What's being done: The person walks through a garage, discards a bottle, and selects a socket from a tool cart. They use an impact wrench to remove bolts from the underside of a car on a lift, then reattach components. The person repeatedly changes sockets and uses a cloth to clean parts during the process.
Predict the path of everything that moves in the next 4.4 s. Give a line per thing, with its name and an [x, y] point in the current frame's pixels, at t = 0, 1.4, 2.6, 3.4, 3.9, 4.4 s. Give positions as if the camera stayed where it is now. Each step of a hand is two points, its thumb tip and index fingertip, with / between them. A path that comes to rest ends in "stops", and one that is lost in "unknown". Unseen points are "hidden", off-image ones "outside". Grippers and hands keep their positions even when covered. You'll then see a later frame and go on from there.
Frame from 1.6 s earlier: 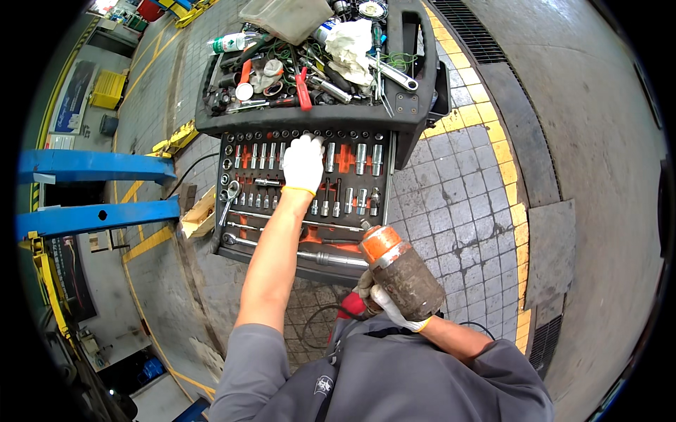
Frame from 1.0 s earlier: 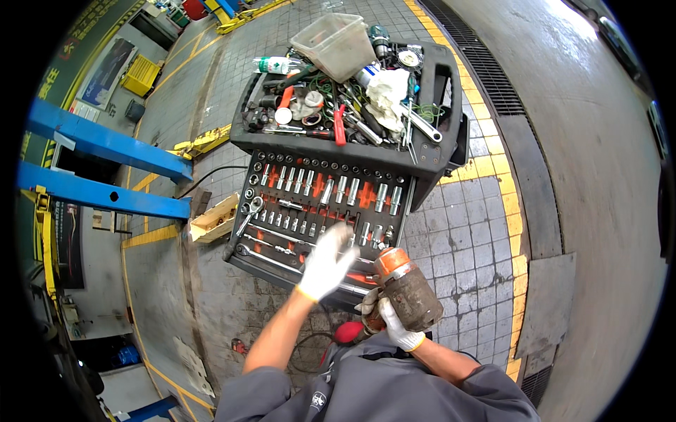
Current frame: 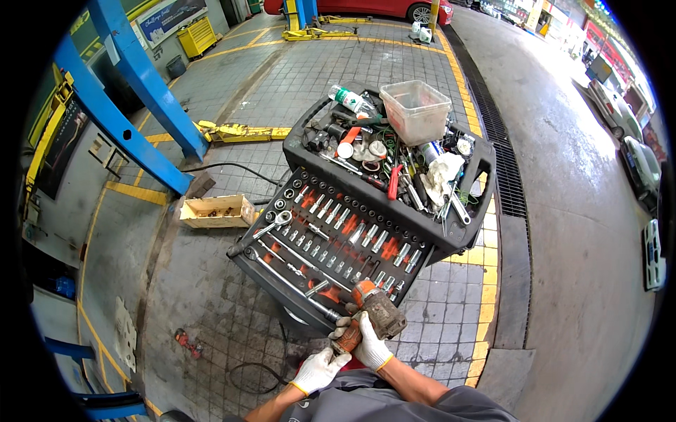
orange and gray impact wrench: [377, 310] [376, 310] [380, 312] [377, 319] [359, 330] [306, 350]
black air hose: [241, 367] [246, 362] [243, 364] [236, 371] [237, 387] [231, 397]
left hand: [350, 355]/[332, 362] [349, 354]/[334, 356] [354, 355]/[340, 361] [333, 378]/[329, 374] [328, 385]/[323, 384] [305, 409]/[302, 405]
right hand: [364, 314]/[349, 310] [359, 315]/[349, 310] [366, 315]/[353, 312] [366, 317]/[351, 330] [341, 329]/[333, 332] [295, 345]/[290, 350]

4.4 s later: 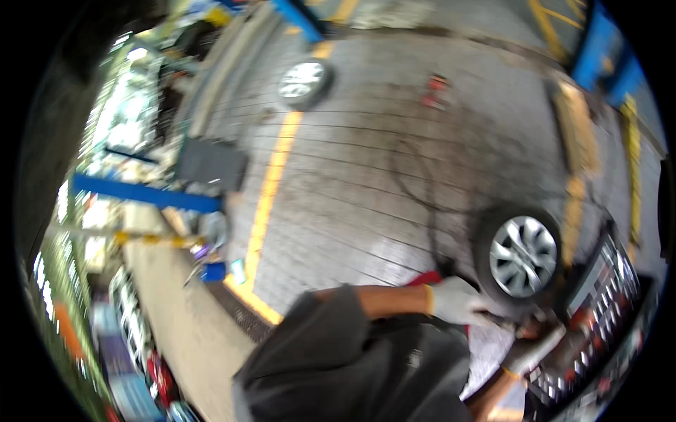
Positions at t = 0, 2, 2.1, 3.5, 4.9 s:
orange and gray impact wrench: [563, 346] [542, 355] [544, 354] [559, 369] [559, 369]
black air hose: [426, 174] [445, 180] stops
left hand: [480, 324]/[474, 310] [532, 350]/[542, 340] [534, 350]/[544, 339] [613, 368]/[619, 357] unknown
right hand: [560, 325]/[549, 311] [522, 407]/[534, 399] [526, 409]/[538, 402] unknown

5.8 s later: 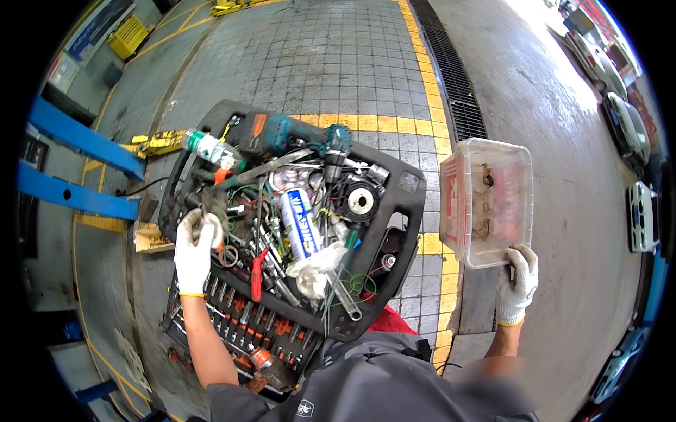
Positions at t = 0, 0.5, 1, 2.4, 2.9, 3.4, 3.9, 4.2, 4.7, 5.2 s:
orange and gray impact wrench: [271, 369] [271, 369] [271, 369] [271, 369] [271, 369] [271, 369] [271, 369] [271, 369] [271, 369] [280, 344]
clear plastic tub with red label: [488, 203] [488, 207] [496, 204] [477, 184] [557, 170] [523, 197] [444, 185] [363, 202] [359, 207] [359, 207]
crumpled white rag: [316, 271] [316, 271] [316, 271] [154, 309] [480, 271] [477, 265] [477, 265] hidden hidden hidden
large deep steel socket: [364, 172] [364, 172] [364, 172] [364, 172] [364, 172] [354, 196] [339, 230] [267, 357] [267, 414] outside
orange-handled hand tool: [214, 224] [207, 212] [207, 212] [207, 212] [207, 212] [207, 212] [207, 212] [207, 212] [207, 212] hidden
black round part with white center: [360, 200] [360, 200] [314, 202] [300, 166] [300, 166] [300, 166] [300, 166] [300, 166] hidden hidden
left hand: [207, 226]/[197, 211] [346, 195]/[336, 174] [298, 190]/[296, 176] [153, 316]/[138, 307] [435, 299]/[428, 276] [356, 181]/[356, 178] [339, 248]/[322, 237] [294, 351]/[280, 343] [277, 402]/[267, 401] outside
right hand: [506, 265]/[510, 250] [501, 266]/[508, 250] [506, 262]/[515, 248] [500, 240]/[507, 227] [564, 231]/[575, 222] [536, 252]/[544, 243] [482, 238]/[490, 226] [410, 245]/[408, 221] [339, 342]/[332, 332] [262, 366]/[260, 373]

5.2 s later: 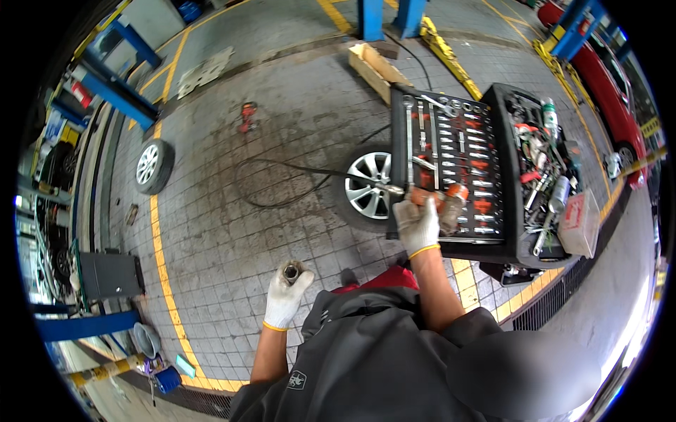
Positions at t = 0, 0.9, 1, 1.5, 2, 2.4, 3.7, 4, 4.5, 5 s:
orange and gray impact wrench: [452, 209] [412, 69] [364, 47] [205, 56] [201, 32] outside outside outside outside outside
black air hose: [285, 167] [275, 140] [272, 139] [198, 165] [196, 161] [175, 149] [189, 152] [189, 148] [188, 143] [220, 118]
large deep steel socket: [292, 272] [203, 143] [198, 123] [162, 46] [182, 7] outside outside outside outside outside
left hand: [311, 271]/[307, 269] [194, 125]/[210, 130] [189, 105]/[201, 108] [153, 35]/[161, 35] outside outside outside outside outside outside
right hand: [433, 198]/[416, 199] [386, 74]/[373, 75] [336, 59]/[331, 65] [194, 81]/[200, 71] [185, 50]/[183, 54] outside outside outside outside [217, 15]/[219, 9]

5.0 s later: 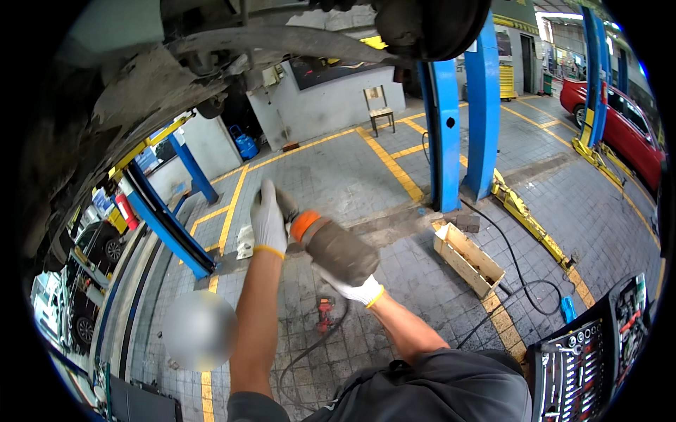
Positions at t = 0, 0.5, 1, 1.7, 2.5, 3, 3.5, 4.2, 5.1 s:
orange and gray impact wrench: [336, 248] [319, 381] [267, 416] [158, 364] [99, 294] [93, 284] [98, 278] [100, 276] [163, 338]
black air hose: [306, 351] [375, 303] [276, 359] [165, 323] [128, 323] [121, 320] [128, 317] [132, 318] [172, 368]
large deep steel socket: [285, 206] [254, 337] [245, 409] [123, 344] [75, 273] [71, 262] [71, 255] [70, 252] [155, 330]
left hand: [267, 179]/[279, 191] [291, 371]/[300, 371] [225, 396]/[237, 398] [118, 336]/[127, 340] [74, 267]/[81, 271] [70, 257]/[76, 260] [68, 253]/[73, 252] [68, 251]/[72, 250] [152, 319]/[156, 324]
right hand: [322, 270]/[321, 255] [323, 371]/[309, 367] [265, 408]/[250, 400] [166, 349]/[151, 343] [103, 284]/[94, 277] [98, 274]/[90, 267] [108, 269]/[100, 260] [107, 262]/[104, 255] [160, 334]/[168, 331]

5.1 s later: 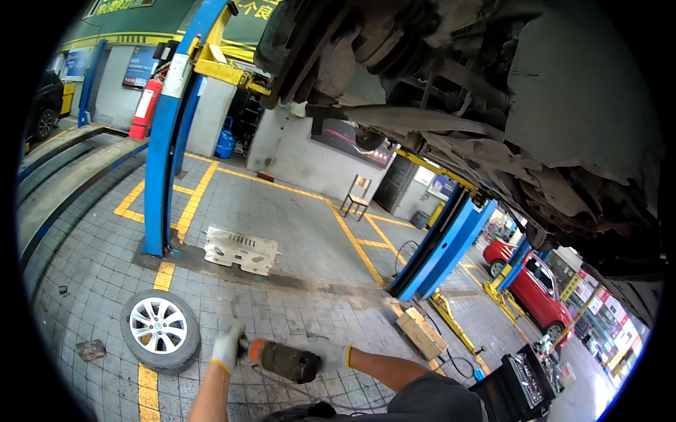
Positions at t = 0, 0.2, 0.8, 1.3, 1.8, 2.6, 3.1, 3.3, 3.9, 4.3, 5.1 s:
orange and gray impact wrench: [285, 361] [288, 387] [313, 402] [307, 401] hidden hidden outside outside [363, 406] [380, 359] [410, 354]
black air hose: [327, 401] [352, 399] [293, 371] [279, 353] [254, 338] [275, 339] [293, 352] [301, 355] [386, 411] [404, 384] [433, 383]
large deep steel socket: [242, 345] hidden hidden hidden hidden hidden [295, 408] [322, 407] [362, 391] [388, 359] [421, 362]
left hand: [241, 326]/[243, 336] [257, 379]/[260, 390] [279, 388]/[284, 395] [287, 386]/[295, 391] [267, 386]/[265, 392] [289, 404]/[284, 409] [303, 401]/[299, 405] [329, 398]/[323, 407] [372, 387]/[363, 393] [400, 363]/[390, 365] [442, 353]/[434, 360]
right hand: [300, 354]/[287, 350] [304, 397]/[293, 392] [323, 408]/[314, 396] [317, 410]/[314, 401] [299, 395]/[301, 389] [299, 409]/[302, 407] outside outside [362, 409]/[370, 406] [380, 369]/[389, 369] [411, 362]/[420, 364]

